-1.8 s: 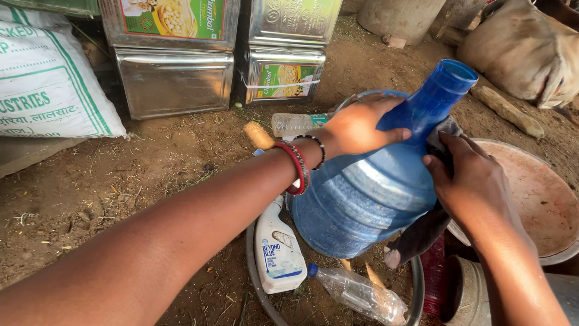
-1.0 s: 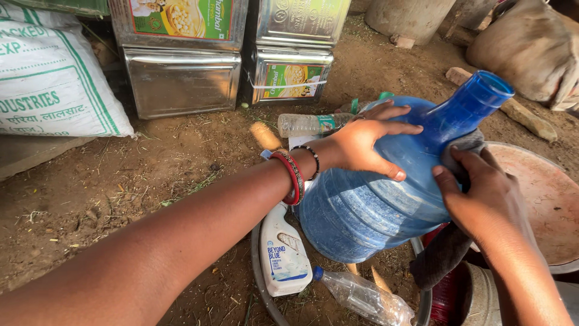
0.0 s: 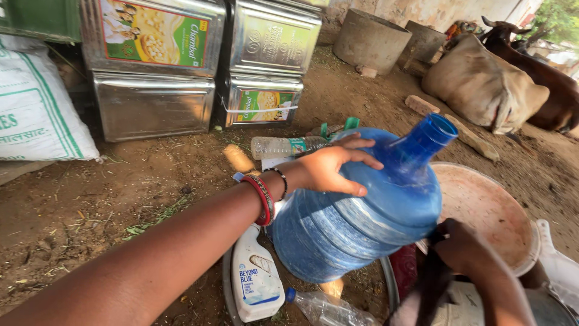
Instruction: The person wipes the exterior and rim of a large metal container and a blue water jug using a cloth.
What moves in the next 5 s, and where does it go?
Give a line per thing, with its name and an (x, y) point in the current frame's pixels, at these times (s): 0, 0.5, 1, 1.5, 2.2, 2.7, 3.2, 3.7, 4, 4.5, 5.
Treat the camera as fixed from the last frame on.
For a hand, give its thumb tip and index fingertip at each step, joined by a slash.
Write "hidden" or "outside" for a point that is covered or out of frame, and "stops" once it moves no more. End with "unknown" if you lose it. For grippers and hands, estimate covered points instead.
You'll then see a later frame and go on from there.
large blue water jug: (360, 206) (360, 204) (358, 203) (355, 202) (356, 199) (351, 201) (346, 200) (323, 186) (324, 186) (339, 187) (342, 193)
dark grey cloth: (431, 281) (400, 270) (394, 258) (345, 279) (416, 230) (409, 220) (386, 226) (367, 217) (317, 292) (322, 295) (324, 304)
left hand: (361, 196)/(380, 169) (358, 189)/(371, 163) (357, 189)/(368, 163) (354, 190)/(364, 165) (351, 182)/(358, 158) (345, 175)/(353, 158) (333, 156)/(334, 149) (297, 125)/(288, 125) (298, 123)/(288, 122) (311, 127)/(338, 83) (379, 135)/(343, 113)
right hand: (434, 240)/(435, 232) (435, 224)/(431, 220) (458, 192)/(423, 206) (424, 230)/(376, 230) (483, 181)/(442, 184) (425, 173)/(416, 164) (410, 185)/(417, 177) (378, 208)/(385, 183) (350, 252)/(349, 249) (353, 267)/(348, 264) (354, 262)/(340, 260)

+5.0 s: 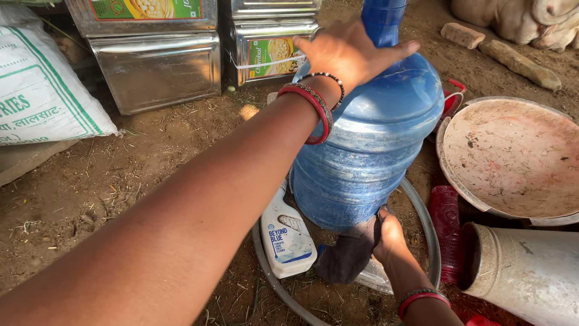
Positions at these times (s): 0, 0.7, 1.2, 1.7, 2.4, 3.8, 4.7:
large blue water jug: (366, 134) (367, 121) (347, 138) (324, 126) (339, 125) (301, 127) (306, 136)
dark grey cloth: (350, 251) (370, 239) (406, 197) (391, 143) (419, 143) (359, 142) (383, 227)
left hand: (412, 54)/(364, 34) (387, 35)/(370, 12) (358, 44)/(359, 15) (324, 19)/(302, 8) (358, 28)/(350, 8) (267, 37)/(271, 27) (262, 37)/(274, 29)
right hand: (381, 209)/(366, 208) (417, 207)/(411, 211) (437, 162)/(425, 156) (386, 152)/(395, 142) (429, 139)/(429, 119) (373, 133)/(369, 105) (411, 202)/(372, 211)

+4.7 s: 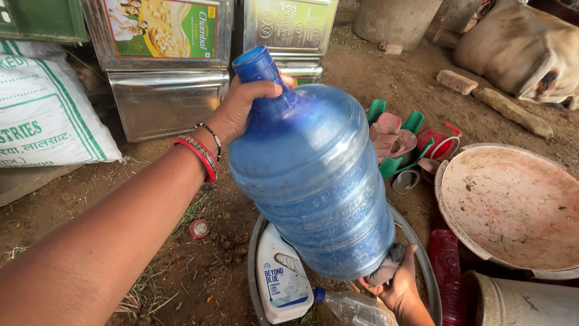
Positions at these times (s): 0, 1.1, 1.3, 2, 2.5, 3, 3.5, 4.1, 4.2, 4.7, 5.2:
large blue water jug: (312, 177) (315, 176) (310, 174) (316, 180) (320, 182) (326, 183) (321, 183) (312, 179) (310, 176) (306, 178) (315, 180)
dark grey cloth: (385, 267) (385, 187) (362, 186) (386, 267) (396, 272) (430, 133) (394, 246) (390, 246) (389, 241) (378, 225) (380, 208)
left hand: (276, 89)/(286, 81) (292, 79)/(296, 78) (286, 76)/(291, 77) (293, 85)/(299, 83) (300, 88)/(310, 86) (315, 91)/(322, 85) (300, 89)/(310, 86) (282, 85)/(288, 79) (278, 84)/(286, 81) (277, 86)/(282, 80) (302, 91)/(312, 84)
right hand: (413, 243)/(375, 250) (412, 160)/(397, 157) (386, 153)/(397, 134) (394, 233)/(392, 239) (413, 226)/(407, 225) (467, 127)/(467, 105) (406, 227)/(404, 205) (391, 229)/(393, 209) (388, 220)/(393, 198) (377, 188)/(380, 175) (394, 151)/(389, 141)

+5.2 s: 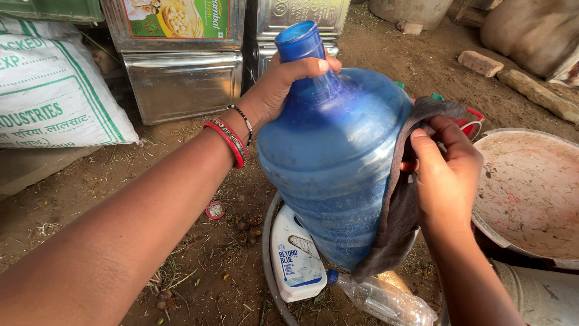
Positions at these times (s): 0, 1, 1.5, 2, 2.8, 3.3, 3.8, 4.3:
large blue water jug: (333, 161) (338, 169) (335, 167) (341, 165) stops
dark grey cloth: (400, 190) (411, 118) (356, 104) (371, 92) (347, 148) (347, 172) (405, 162) (400, 246)
left hand: (322, 67)/(332, 61) (337, 74)/(343, 67) (340, 73)/(345, 64) (348, 76)/(346, 65) (336, 70)/(345, 67) (333, 69)/(343, 67) (331, 69)/(339, 63) (334, 75)/(346, 69)
right hand: (417, 131)/(411, 121) (402, 135)/(410, 111) (358, 130)/(374, 92) (370, 112)/(370, 86) (362, 173)/(350, 136) (343, 209)/(339, 175) (384, 199)/(422, 149) (432, 182)/(420, 153)

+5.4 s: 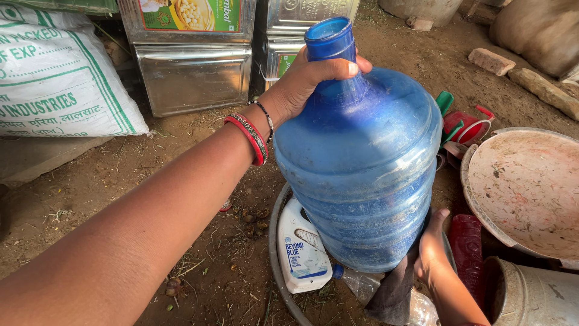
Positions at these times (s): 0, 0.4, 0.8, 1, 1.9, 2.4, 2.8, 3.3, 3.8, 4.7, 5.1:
dark grey cloth: (399, 281) (392, 290) (401, 282) (405, 276) (440, 215) (437, 185) (417, 229) (399, 266) (395, 272) (368, 280) (365, 280)
left hand: (350, 71)/(361, 64) (351, 72)/(360, 64) (341, 67)/(352, 59) (340, 65)/(349, 58) (351, 73)/(358, 65) (352, 72)/(360, 65) (335, 67)/(346, 61) (343, 69)/(353, 63) (352, 72)/(362, 67) (350, 72)/(357, 65) (347, 66)/(344, 60)
right hand: (447, 208)/(426, 216) (446, 224)/(411, 234) (441, 226)/(432, 226) (436, 235)/(432, 222) (452, 192)/(469, 188) (478, 141)/(487, 131) (443, 194)/(436, 188) (429, 233)/(426, 229) (416, 247)/(409, 252) (389, 265)/(390, 259) (383, 262)/(386, 254)

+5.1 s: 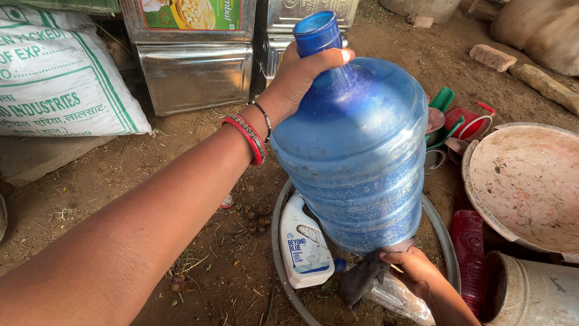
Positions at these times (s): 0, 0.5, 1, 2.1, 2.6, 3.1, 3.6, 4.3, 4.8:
large blue water jug: (351, 149) (359, 143) (367, 143) (396, 149) (390, 140) (374, 142) stops
dark grey cloth: (365, 273) (355, 274) (349, 272) (354, 277) (364, 257) (361, 264) (354, 272) stops
left hand: (345, 58)/(343, 53) (365, 50)/(349, 45) (405, 52)/(378, 39) (446, 94)/(435, 47) (451, 48)/(409, 12) (420, 50)/(367, 21) (402, 60)/(376, 30) (395, 68)/(359, 30) (397, 85)/(382, 43)
right hand: (382, 255)/(385, 248) (363, 249)/(365, 245) (355, 238)/(356, 236) (362, 242)/(360, 238) (388, 225)/(386, 226) (374, 241)/(373, 238) (366, 242)/(366, 237) (358, 243)/(357, 238) (351, 236)/(350, 231)

